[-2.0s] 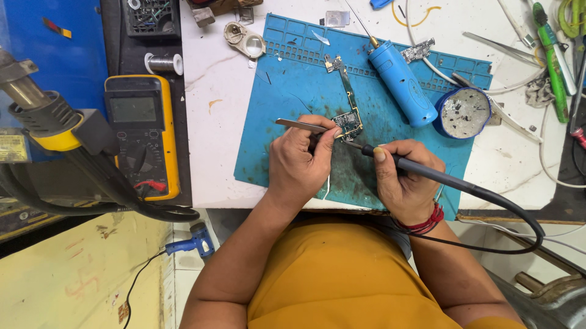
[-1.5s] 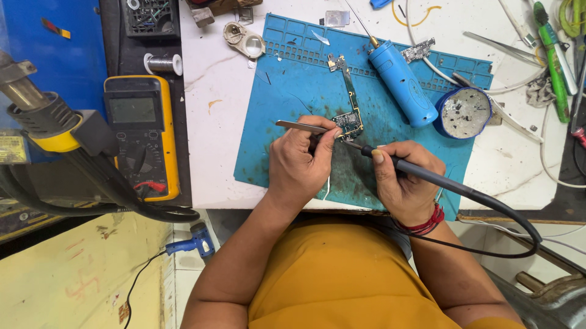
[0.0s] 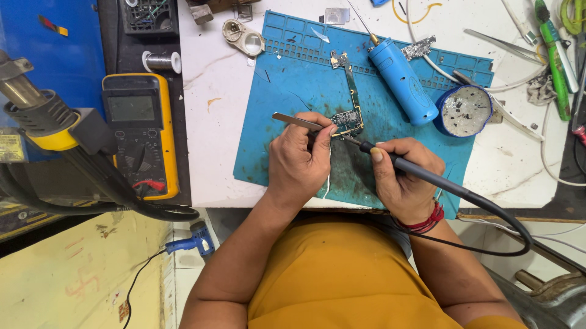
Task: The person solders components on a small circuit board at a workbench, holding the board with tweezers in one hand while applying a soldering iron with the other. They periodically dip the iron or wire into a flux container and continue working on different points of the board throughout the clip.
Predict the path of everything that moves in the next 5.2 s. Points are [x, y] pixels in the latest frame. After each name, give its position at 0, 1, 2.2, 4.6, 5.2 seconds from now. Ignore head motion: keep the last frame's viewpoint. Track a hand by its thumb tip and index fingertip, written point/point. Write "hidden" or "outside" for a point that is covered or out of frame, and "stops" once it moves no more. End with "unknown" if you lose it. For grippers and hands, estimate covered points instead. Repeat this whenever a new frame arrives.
black soldering iron: [405, 165] [405, 166] [404, 168] [394, 186] [401, 176]
right hand: [376, 147]/[382, 148] [375, 147]/[381, 148] [374, 149]/[380, 147] [370, 163]/[376, 160] [366, 159]/[379, 150]

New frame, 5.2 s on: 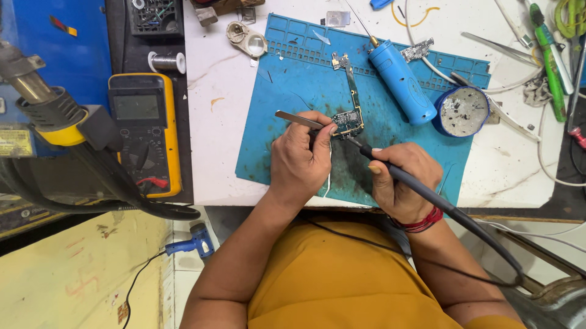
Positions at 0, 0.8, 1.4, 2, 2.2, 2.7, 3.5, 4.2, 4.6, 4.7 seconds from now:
black soldering iron: [401, 176] [396, 182] [395, 185] [395, 185] [395, 185] [404, 179] [401, 179] [402, 180] [410, 175] [412, 173]
right hand: [366, 160]/[379, 151] [361, 162]/[373, 156] [362, 163]/[372, 160] [365, 162]/[373, 162] [366, 161]/[374, 161] [381, 159]/[385, 158] [375, 157]/[380, 157] [378, 156]/[382, 159] [387, 155]/[390, 157] [391, 152]/[394, 153]

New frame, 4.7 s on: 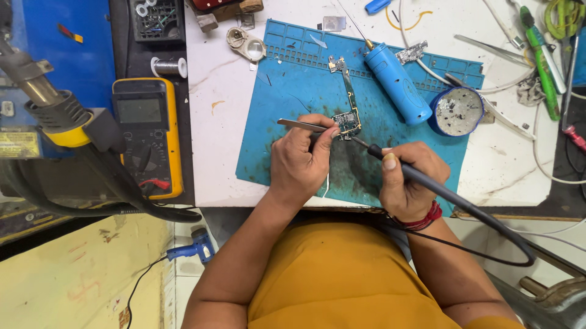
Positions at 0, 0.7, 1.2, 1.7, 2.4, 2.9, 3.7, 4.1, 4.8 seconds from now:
black soldering iron: [411, 174] [460, 153] [467, 141] [325, 147] [361, 158] [356, 160] [354, 159] [351, 158] [327, 157]
metal tweezers: [308, 126] [294, 123] [269, 138] [224, 175] [227, 137] [231, 135] [226, 129] [231, 129] [185, 156]
round blue flux tin: [457, 111] [457, 111] [462, 112] [300, 132] [241, 122] stops
left hand: [334, 128]/[329, 124] [328, 123]/[324, 112] [298, 133]/[295, 122] [245, 169]/[244, 159] [254, 126]/[247, 116] [258, 123]/[252, 115] [255, 118]/[250, 109] [259, 117]/[255, 110] [213, 137]/[212, 132]
right hand: [389, 153]/[392, 155] [435, 136]/[465, 120] [437, 125]/[492, 98] [297, 152]/[316, 106] [328, 154]/[348, 128] [326, 156]/[342, 134] [325, 152]/[340, 130] [324, 153]/[339, 131] [300, 158]/[310, 112]

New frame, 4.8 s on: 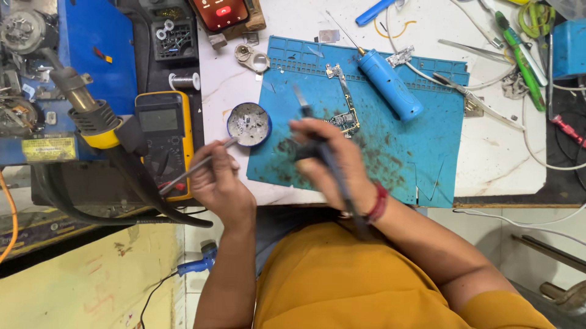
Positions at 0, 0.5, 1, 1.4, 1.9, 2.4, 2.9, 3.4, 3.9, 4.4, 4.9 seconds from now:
black soldering iron: [330, 160] [414, 169] [403, 173] [404, 171] [404, 172] [402, 172] [401, 172] [405, 173] [409, 167] stops
metal tweezers: [197, 166] [293, 136] [304, 147] [306, 147] [307, 145] [308, 145] [307, 144] [307, 144] [316, 147] stops
left hand: [222, 147]/[221, 143] [326, 136]/[323, 132] [329, 145]/[325, 140] [330, 143]/[328, 140] [331, 143]/[327, 138] [331, 142]/[328, 137] [330, 141]/[327, 137] [331, 141]/[327, 137] [337, 143]/[335, 138] stops
right hand: [305, 162]/[312, 118] [395, 155]/[393, 151] [379, 159]/[381, 159] [382, 158]/[384, 160] [381, 157]/[382, 161] [379, 158]/[382, 161] [378, 157]/[382, 160] [381, 158]/[383, 162] [385, 151]/[386, 155] stops

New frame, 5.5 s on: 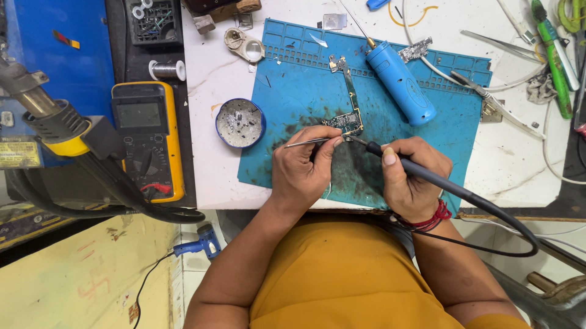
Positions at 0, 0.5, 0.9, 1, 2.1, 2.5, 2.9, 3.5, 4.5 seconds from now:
metal tweezers: [314, 142] [314, 142] [314, 141] [314, 140] [314, 141] [314, 141] [313, 140] [312, 140] [294, 124]
left hand: [337, 137]/[335, 132] [337, 137]/[335, 132] [337, 136]/[335, 131] [336, 136]/[336, 131] [337, 137]/[335, 132] [336, 137]/[335, 132] [335, 136]/[335, 131] [334, 135]/[333, 130] [325, 126]/[321, 123]

